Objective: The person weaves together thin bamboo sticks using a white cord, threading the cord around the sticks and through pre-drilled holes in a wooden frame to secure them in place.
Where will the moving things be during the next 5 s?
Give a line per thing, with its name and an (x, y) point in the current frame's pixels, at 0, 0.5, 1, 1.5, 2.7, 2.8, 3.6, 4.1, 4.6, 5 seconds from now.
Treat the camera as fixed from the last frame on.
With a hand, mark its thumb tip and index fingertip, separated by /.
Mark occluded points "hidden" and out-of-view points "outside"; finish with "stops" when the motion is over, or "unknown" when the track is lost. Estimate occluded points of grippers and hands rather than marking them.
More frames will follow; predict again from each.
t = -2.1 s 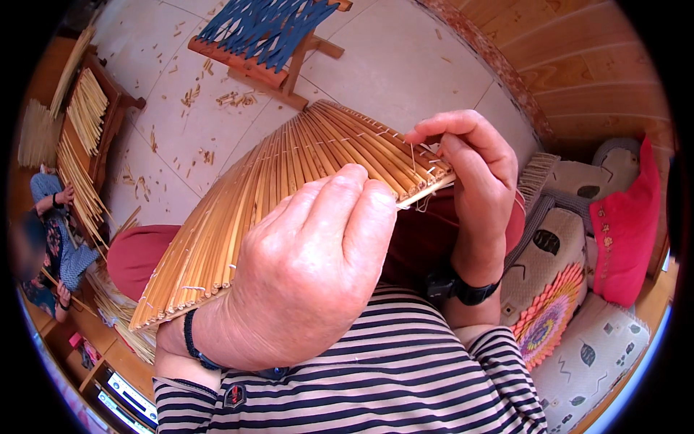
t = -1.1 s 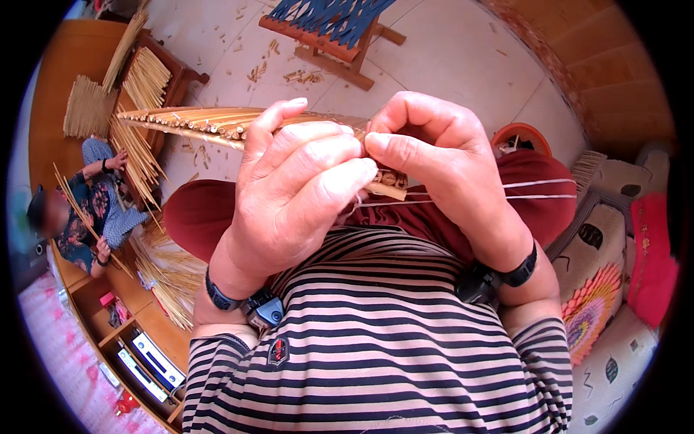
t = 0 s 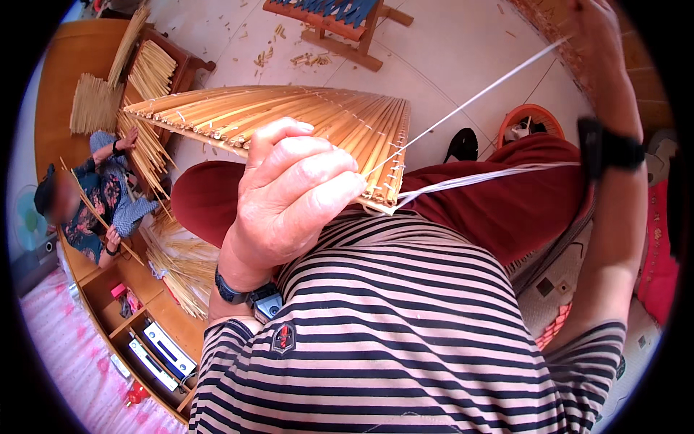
woven bamboo stick panel: (309, 114) (307, 111) (340, 105) (317, 96) (333, 104) (335, 106) (258, 66) (271, 80) (265, 48) (319, 72)
white cord: (466, 105) (380, 155) (382, 84) (369, 135) (380, 138) (383, 137) (405, 25) (400, 35) (396, 42) (436, 90)
left hand: (352, 192)/(360, 178) (344, 195)/(352, 183) (373, 165)/(368, 143) (361, 163)/(366, 144) (371, 169)/(378, 153) (372, 168)/(379, 151) (383, 98)/(406, 58) (412, 94)/(420, 71) (394, 67)/(403, 22) (322, 116)/(324, 75)
right hand: outside (386, 167)/(356, 140) (452, 22)/(450, 13) (383, 135)/(357, 115) (400, 134)/(401, 134) (406, 134)/(407, 136) outside outside/(351, 9) outside (487, 31)/(494, 40)

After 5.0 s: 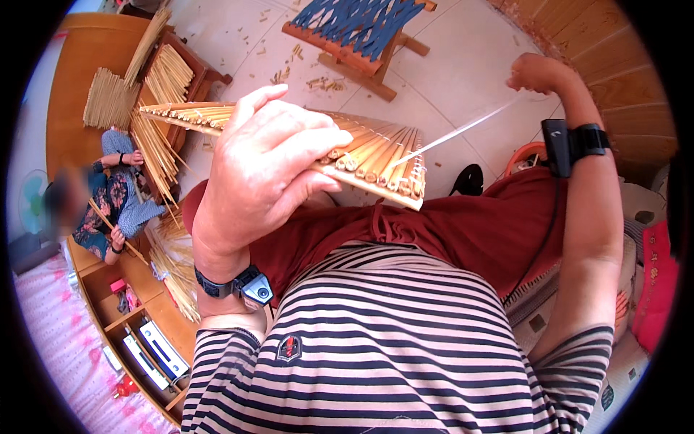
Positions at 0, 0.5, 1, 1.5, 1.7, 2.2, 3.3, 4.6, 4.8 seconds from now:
woven bamboo stick panel: (336, 130) (328, 145) (329, 139) (327, 134) (329, 133) (324, 130) (327, 133) (324, 99) (322, 90)
white cord: (455, 132) (412, 190) (405, 199) (410, 194) (413, 190) (410, 186) (412, 179) (406, 139) (404, 126)
metal needle: hidden hidden (405, 205) (409, 199) (411, 192) (408, 190) (408, 191) (402, 145) (398, 132)
left hand: (336, 180)/(341, 135) (352, 230)/(345, 182) (357, 226)/(351, 187) (352, 217)/(349, 181) (359, 219)/(352, 177) (364, 221)/(355, 175) (361, 222)/(352, 179) (360, 181)/(353, 138) (358, 163)/(355, 125)
right hand: (514, 75)/(519, 84) (464, 79)/(469, 77) (419, 197)/(418, 181) (439, 194)/(438, 187) (439, 188)/(428, 181) (449, 159)/(425, 163) (453, 149)/(431, 153) (426, 121)/(410, 113) (415, 111)/(400, 103)

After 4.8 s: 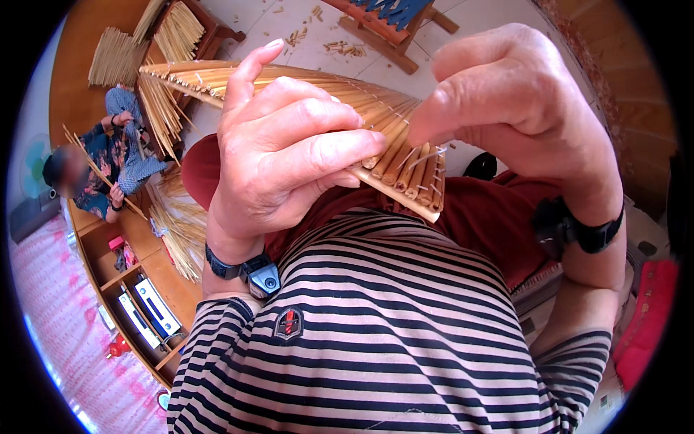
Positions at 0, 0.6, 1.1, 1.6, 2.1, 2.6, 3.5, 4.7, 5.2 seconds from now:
woven bamboo stick panel: (336, 94) (212, 72) (228, 61) (224, 64) (225, 60) (224, 59) (316, 88) (217, 35) (156, 86)
white cord: (423, 155) hidden hidden hidden hidden hidden hidden (225, 77) (166, 111)
metal needle: (415, 161) (379, 85) (395, 57) (407, 59) (408, 62) (406, 61) (381, 62) (226, 102) (196, 114)
left hand: (367, 184)/(369, 136) (338, 113)/(338, 78) (346, 72)/(350, 58) (350, 73)/(358, 62) (355, 76)/(360, 62) (356, 77)/(359, 61) (327, 68)/(332, 48) (255, 119)/(221, 82) (190, 134)/(167, 133)
right hand: (438, 138)/(423, 130) (395, 59)/(382, 55) (406, 45)/(401, 45) (412, 48)/(402, 50) (411, 52)/(404, 50) (409, 52)/(405, 49) (402, 59)/(390, 53) (242, 111)/(233, 105) (208, 127)/(196, 116)

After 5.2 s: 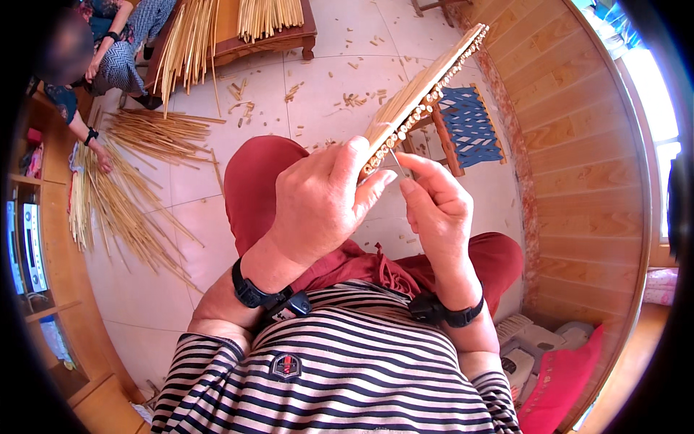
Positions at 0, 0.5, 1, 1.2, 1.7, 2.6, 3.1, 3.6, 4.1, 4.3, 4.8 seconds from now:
woven bamboo stick panel: (410, 101) (393, 87) (400, 83) (402, 84) (406, 87) (409, 89) (410, 84) (429, 112) (425, 104) (423, 99) (424, 90)
white cord: (383, 126) (373, 121) (378, 120) (379, 121) (380, 123) (383, 120) (382, 118) (424, 133) (405, 111) (403, 109) hidden
metal needle: (397, 161) (385, 151) (387, 148) (388, 147) (393, 152) (381, 128) (378, 124) (422, 139) (395, 109) (392, 106) (388, 105)
left hand: (377, 171)/(362, 145) (367, 154)/(347, 159) (368, 155)/(358, 153) (370, 155)/(360, 153) (375, 158)/(361, 160) (379, 158)/(369, 149) (379, 159)/(368, 145) (417, 175)/(422, 135) (398, 143)/(398, 118) (398, 142)/(398, 118) (399, 142)/(392, 120)
right hand: (401, 185)/(395, 163) (401, 174)/(390, 158) (399, 166)/(389, 154) (400, 166)/(390, 154) (405, 169)/(396, 158) (399, 153)/(396, 150) (398, 154)/(398, 151) (438, 173)/(436, 171) (411, 138)/(413, 139) (411, 140)/(419, 133) (409, 138)/(411, 117)

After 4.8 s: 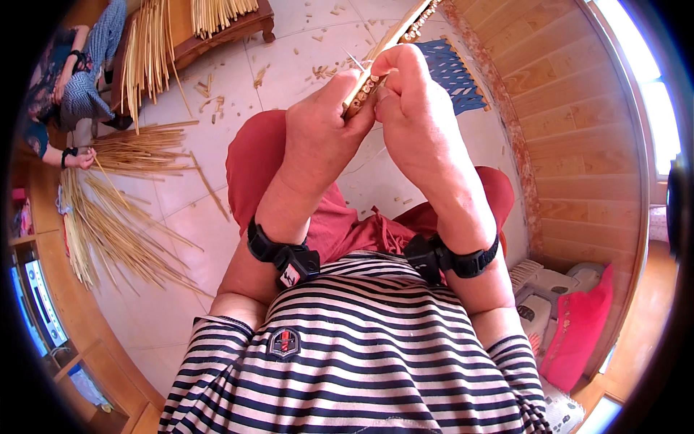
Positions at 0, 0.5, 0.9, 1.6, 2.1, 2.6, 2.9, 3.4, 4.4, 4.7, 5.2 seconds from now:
woven bamboo stick panel: (390, 41) (419, 84) (431, 116) (460, 106) (462, 111) (446, 111) (452, 107) (493, 136) (474, 129) stops
white cord: hidden hidden hidden hidden hidden (538, 166) (491, 175) (527, 164) (521, 153) (524, 135) (512, 162)
metal needle: (356, 62) (454, 116) (508, 139) (531, 133) hidden hidden hidden (526, 194) hidden hidden hidden
left hand: (374, 99)/(363, 77) (411, 155)/(433, 110) (477, 102)/(519, 84) (521, 128)/(526, 116) (529, 133)/(530, 126) (526, 95)/(523, 86) (529, 98)/(525, 89) (535, 132)/(551, 129) (524, 117)/(536, 106) (529, 118)/(533, 111) (533, 120)/(532, 107)
right hand: (384, 91)/(382, 70) (425, 146)/(463, 113) (504, 149)/(542, 118) (540, 137)/(525, 144) (533, 145)/(528, 154) (519, 238)/(518, 254) (485, 292)/(481, 299) (528, 216)/(525, 220) (543, 159)/(535, 160) (527, 141)/(521, 140) (509, 195)/(502, 195)

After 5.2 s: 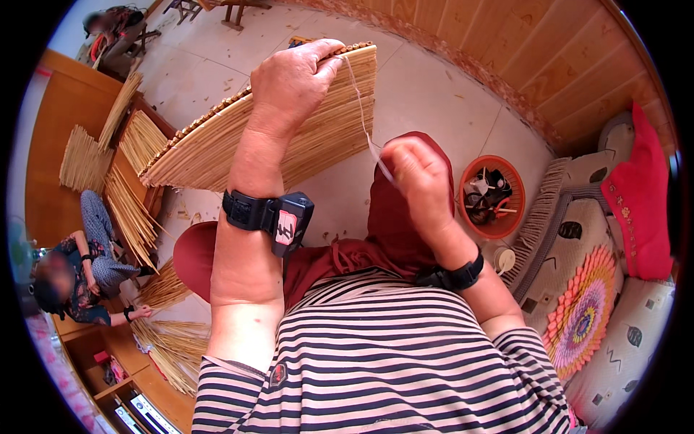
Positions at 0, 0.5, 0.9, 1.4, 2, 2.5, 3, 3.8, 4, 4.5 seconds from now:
woven bamboo stick panel: (287, 136) (295, 143) (290, 139) (296, 140) (292, 149) (310, 141) (314, 139) (299, 135) (292, 129) (299, 138)
white cord: (363, 117) (349, 109) (368, 131) (411, 139) (344, 103) (356, 85) (450, 178) (339, 180) (403, 153) (428, 211)
left hand: (340, 59)/(334, 46) (347, 70)/(345, 55) (340, 64)/(340, 53) (350, 68)/(346, 56) (322, 82)/(343, 51) (334, 64)/(330, 68) (335, 85)/(322, 54) (341, 65)/(334, 58) (331, 55)/(326, 47) (338, 69)/(336, 61)
right hand: (390, 152)/(383, 158) (345, 123)/(347, 134) (391, 211)/(405, 211) (476, 225)/(474, 224) (365, 105)/(355, 112) (382, 87)/(377, 113) (380, 93)/(375, 119) (340, 267)/(381, 252) (432, 249)/(433, 253) (428, 128)/(421, 110)

